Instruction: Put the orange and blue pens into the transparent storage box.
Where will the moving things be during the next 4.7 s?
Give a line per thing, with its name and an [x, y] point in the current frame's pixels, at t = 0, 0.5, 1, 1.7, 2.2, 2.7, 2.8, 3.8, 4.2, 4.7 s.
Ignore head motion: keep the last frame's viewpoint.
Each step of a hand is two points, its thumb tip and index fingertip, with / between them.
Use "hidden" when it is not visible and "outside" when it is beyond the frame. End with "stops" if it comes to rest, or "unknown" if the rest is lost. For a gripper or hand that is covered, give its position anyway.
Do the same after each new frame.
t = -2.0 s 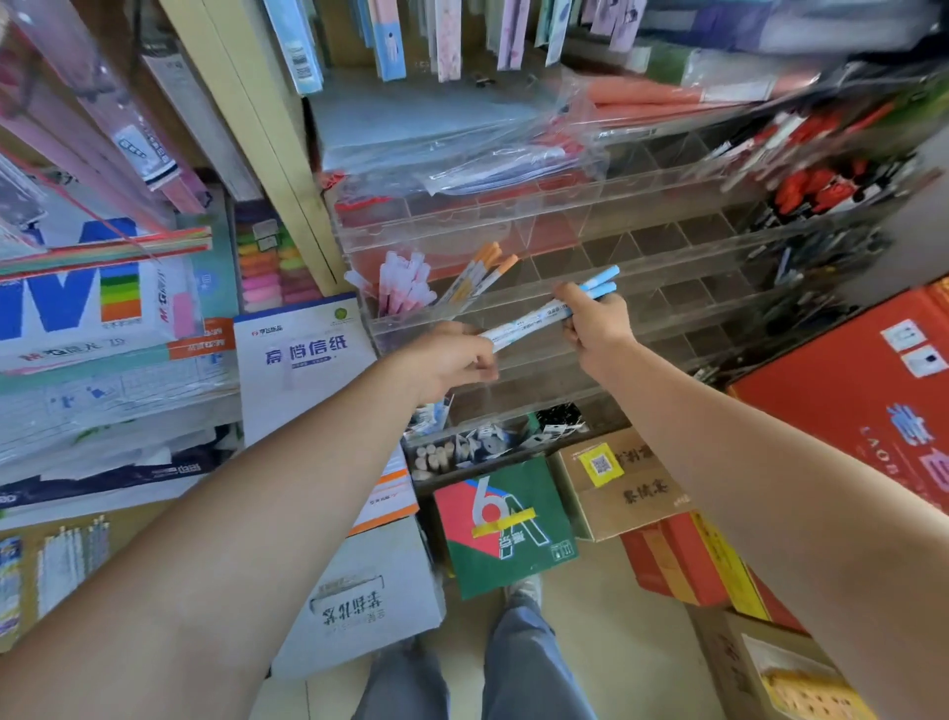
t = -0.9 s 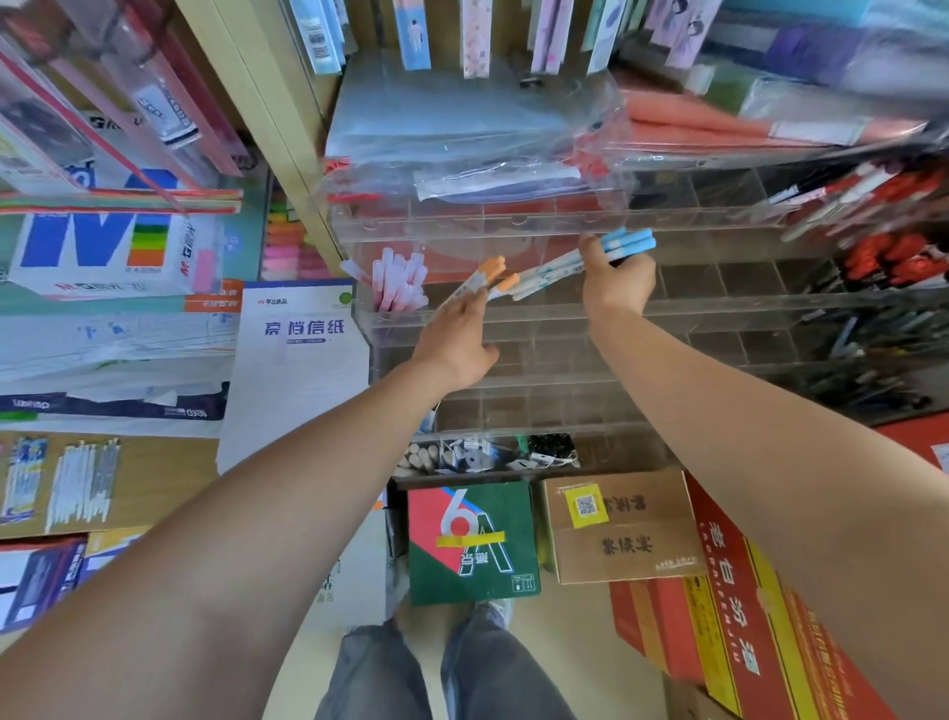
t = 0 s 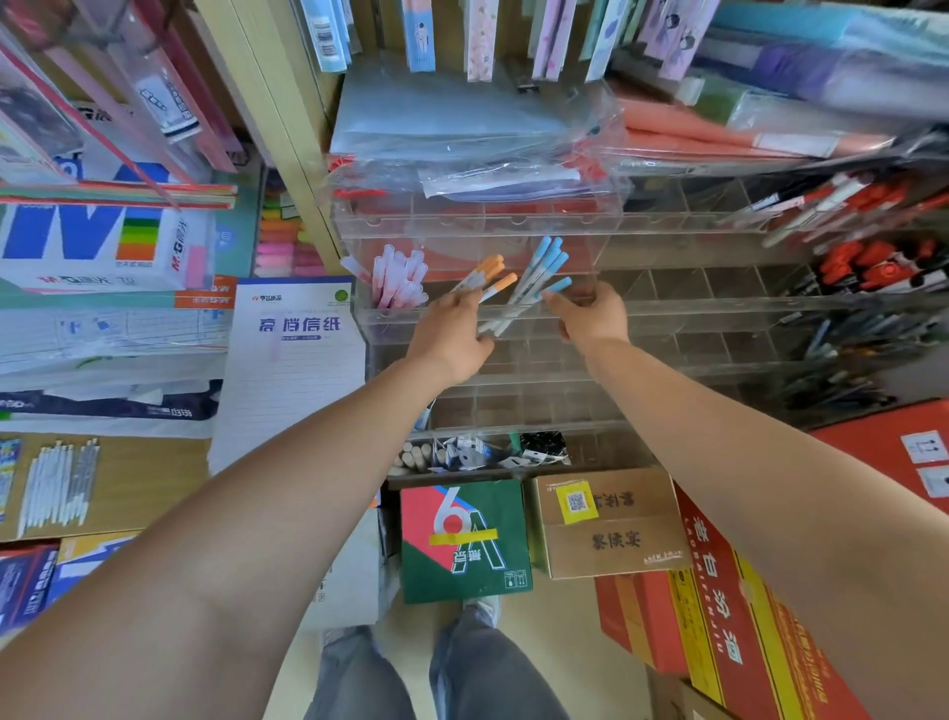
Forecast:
orange-capped white pens: hidden [203, 465] [203, 465] [221, 471] [165, 423] [170, 354] [219, 346] [494, 275] [464, 281] [460, 285]
left hand: [487, 333]/[482, 282] [304, 360]/[314, 354] [72, 480]/[86, 481] [166, 528]/[174, 479] [135, 458]/[147, 475] [129, 389]/[130, 396] [175, 380]/[170, 386] [372, 363]/[389, 297] [367, 361]/[388, 301] [351, 352]/[369, 313]
right hand: [544, 290]/[564, 292] [345, 361]/[345, 367] [123, 459]/[121, 464] [214, 490]/[235, 477] [152, 441]/[157, 445] [156, 350]/[148, 366] [209, 343]/[201, 355] [468, 266]/[483, 280] [472, 277]/[488, 282] [445, 293]/[464, 299]

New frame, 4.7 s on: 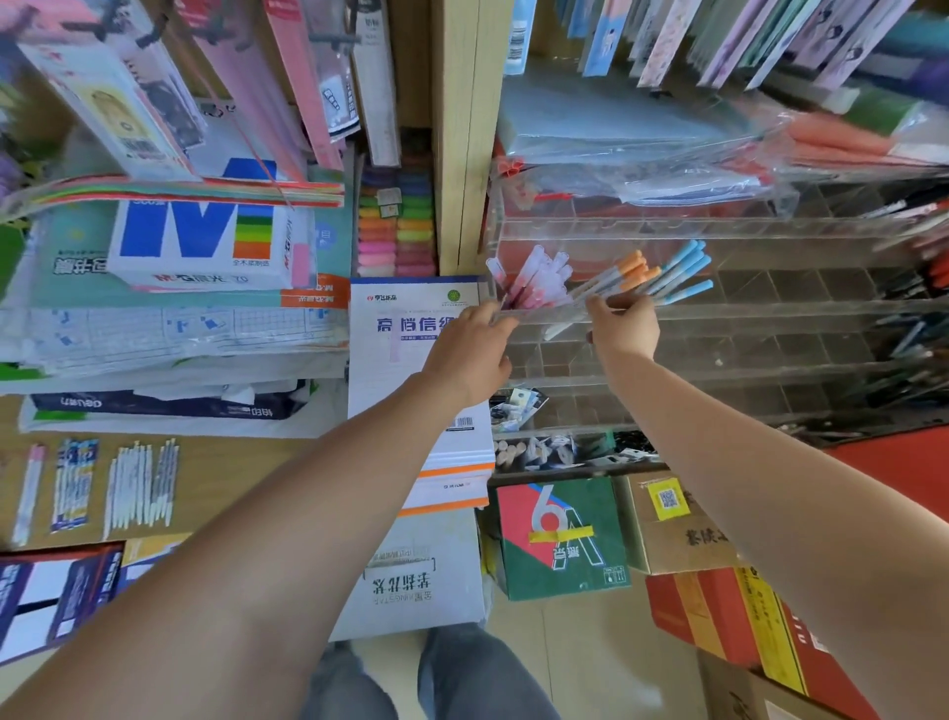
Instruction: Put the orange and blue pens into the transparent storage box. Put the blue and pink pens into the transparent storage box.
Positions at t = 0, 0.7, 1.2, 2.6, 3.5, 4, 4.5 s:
pink-capped white pens: [28, 494] [28, 494] [28, 494] [38, 481] [149, 474] stops
left hand: [501, 353]/[512, 314] [112, 496]/[132, 495] [47, 574]/[54, 546] [29, 503]/[21, 505] [103, 485]/[55, 463] [85, 486]/[56, 471] [69, 474]/[60, 471]
right hand: [589, 295]/[604, 301] [155, 445]/[164, 448] [132, 522]/[154, 495] [66, 486]/[72, 483] [133, 463]/[143, 475] stops

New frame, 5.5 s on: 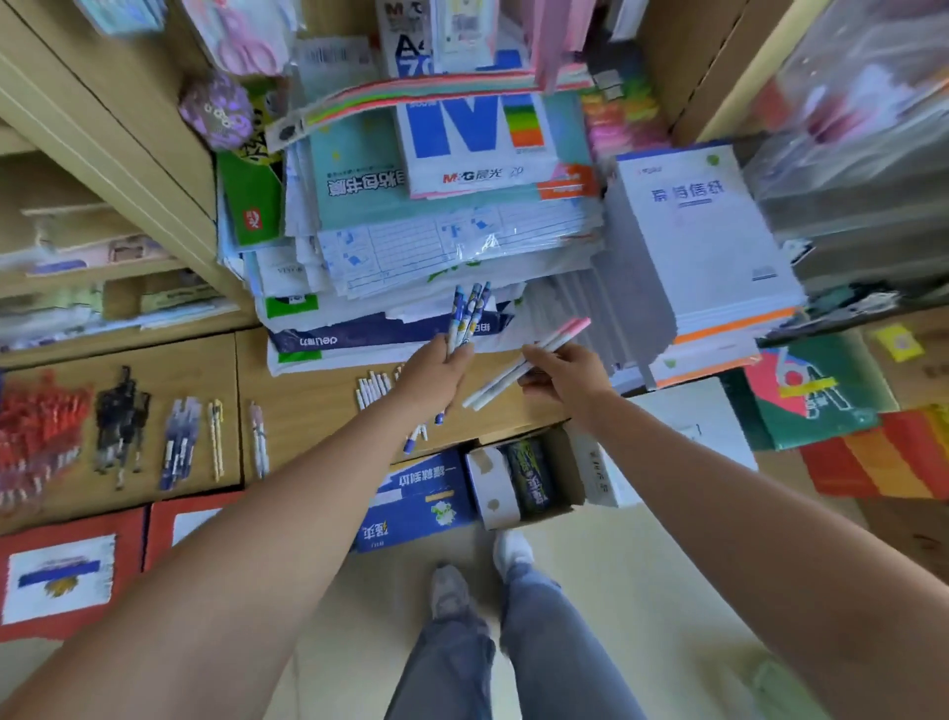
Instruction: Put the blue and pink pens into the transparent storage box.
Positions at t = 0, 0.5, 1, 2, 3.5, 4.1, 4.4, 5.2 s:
pink-capped white pens: [526, 364] [809, 296] outside outside outside stops
blue patterned pens: [449, 356] [742, 287] [928, 194] outside outside outside outside outside
left hand: [470, 341]/[464, 363] [767, 274]/[759, 288] outside/[939, 197] outside outside outside outside outside
right hand: [524, 348]/[527, 359] [838, 277]/[823, 294] outside outside outside outside outside outside

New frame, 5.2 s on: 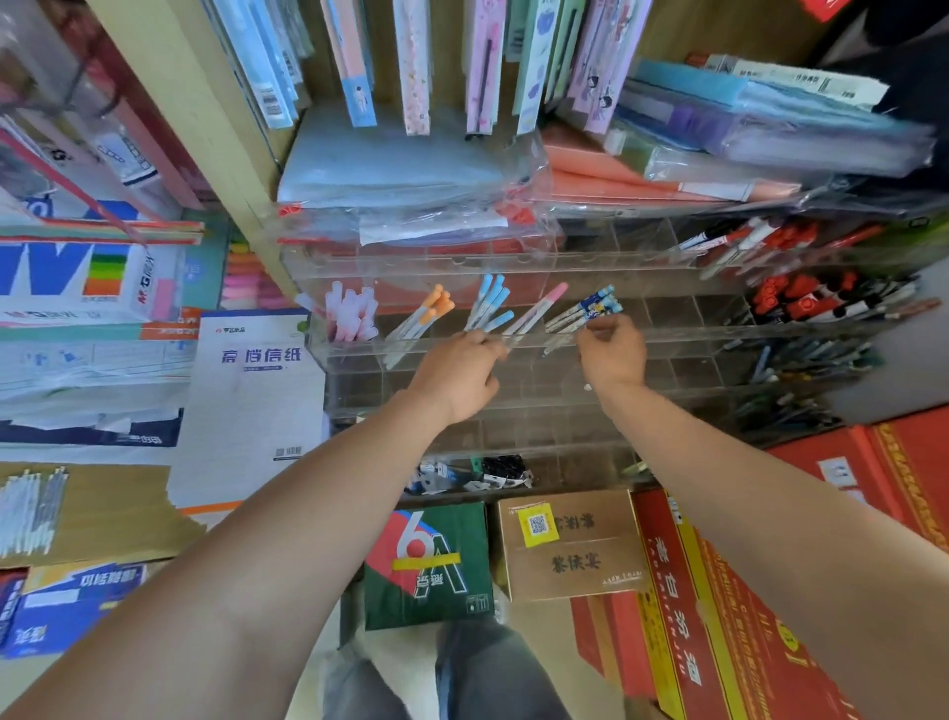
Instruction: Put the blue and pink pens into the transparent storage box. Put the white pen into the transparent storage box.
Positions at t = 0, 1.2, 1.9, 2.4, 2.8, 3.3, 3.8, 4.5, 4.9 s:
larger bunch of white pens: [18, 514] [18, 514] [19, 503] [27, 500] [32, 502] [33, 509] [30, 500] outside outside
smaller bunch of grey-white pens: [50, 509] [50, 509] [40, 503] [62, 490] [62, 488] [66, 486] [61, 487] outside outside
left hand: [492, 370]/[506, 347] outside outside/[16, 515] [12, 534]/[6, 525] [14, 525]/outside [11, 511]/[1, 504] [6, 523]/outside outside outside
right hand: [578, 331]/[586, 326] outside [37, 529]/[38, 499] [59, 511]/[71, 487] [60, 512]/[92, 481] [72, 504]/[91, 480] [74, 500]/[91, 487] [15, 485]/[15, 499] outside

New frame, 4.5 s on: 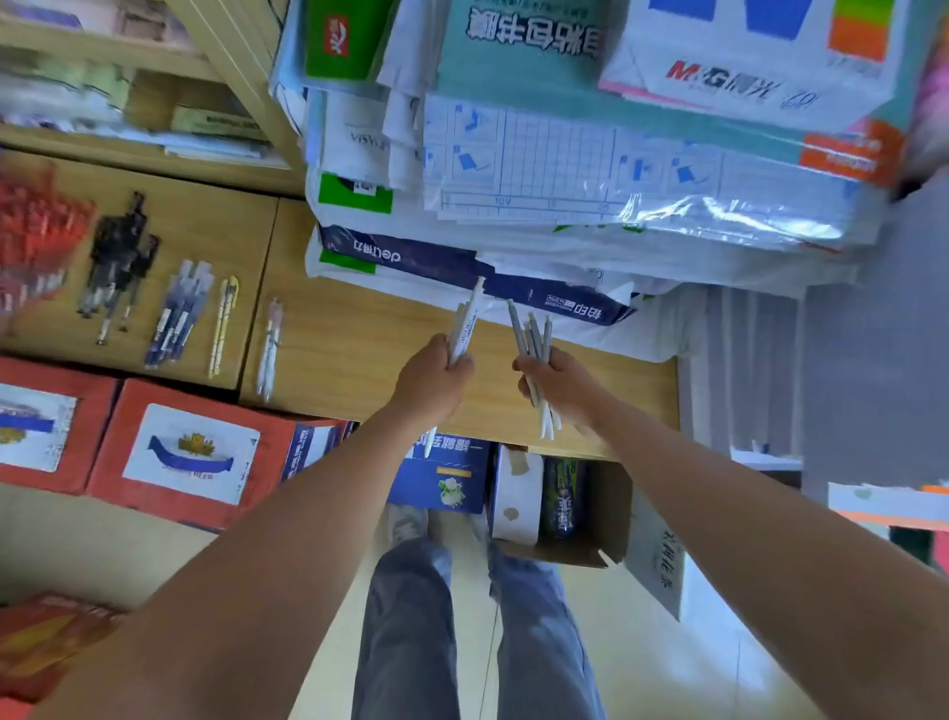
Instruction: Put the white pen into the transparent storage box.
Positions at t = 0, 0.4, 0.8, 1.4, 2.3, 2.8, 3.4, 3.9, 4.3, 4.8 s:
larger bunch of white pens: [454, 356] [521, 389] [807, 485] outside outside outside outside outside outside outside
smaller bunch of grey-white pens: [537, 368] [651, 412] outside outside outside outside outside stops
left hand: [469, 354]/[461, 360] [568, 406]/[554, 418] outside outside outside outside outside outside outside outside
right hand: [518, 355]/[514, 373] [649, 373]/[634, 416] outside outside outside outside outside outside outside outside

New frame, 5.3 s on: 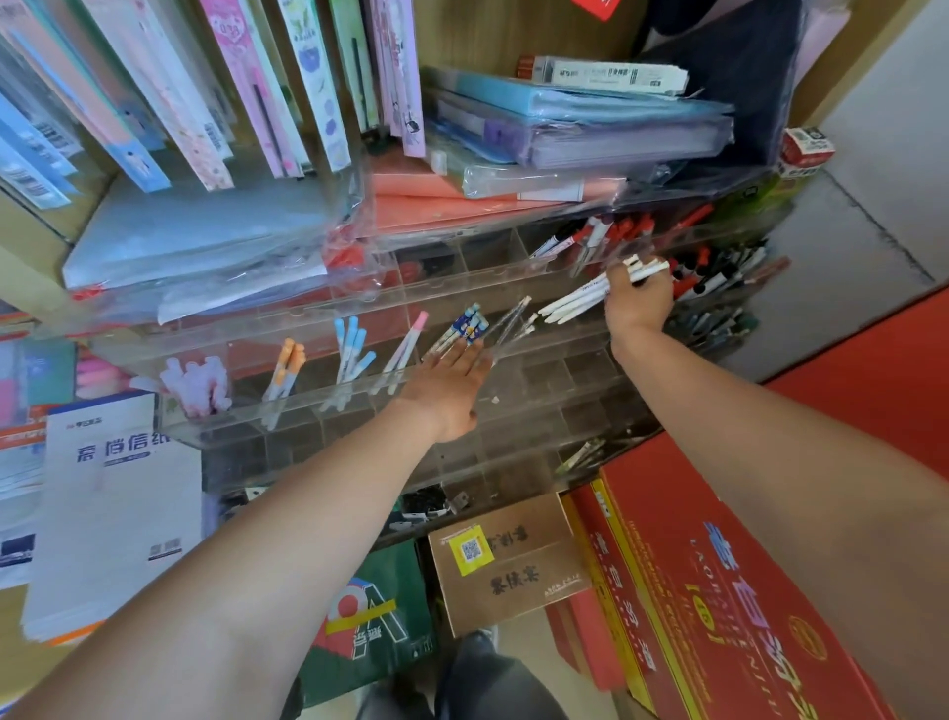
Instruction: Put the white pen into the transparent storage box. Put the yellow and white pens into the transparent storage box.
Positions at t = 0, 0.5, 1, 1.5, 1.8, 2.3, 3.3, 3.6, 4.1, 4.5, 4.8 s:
larger bunch of white pens: [602, 291] [573, 316] [563, 326] [583, 314] [583, 314] hidden hidden hidden hidden hidden hidden
left hand: [471, 406]/[488, 344] [461, 407]/[482, 347] [464, 406]/[481, 351] [311, 467]/[322, 463] outside/[13, 694] outside outside outside outside outside outside
right hand: [614, 264]/[619, 265] [566, 299]/[576, 299] [559, 317]/[596, 303] [375, 426]/[371, 425] [98, 620]/[88, 614] outside outside outside outside outside outside

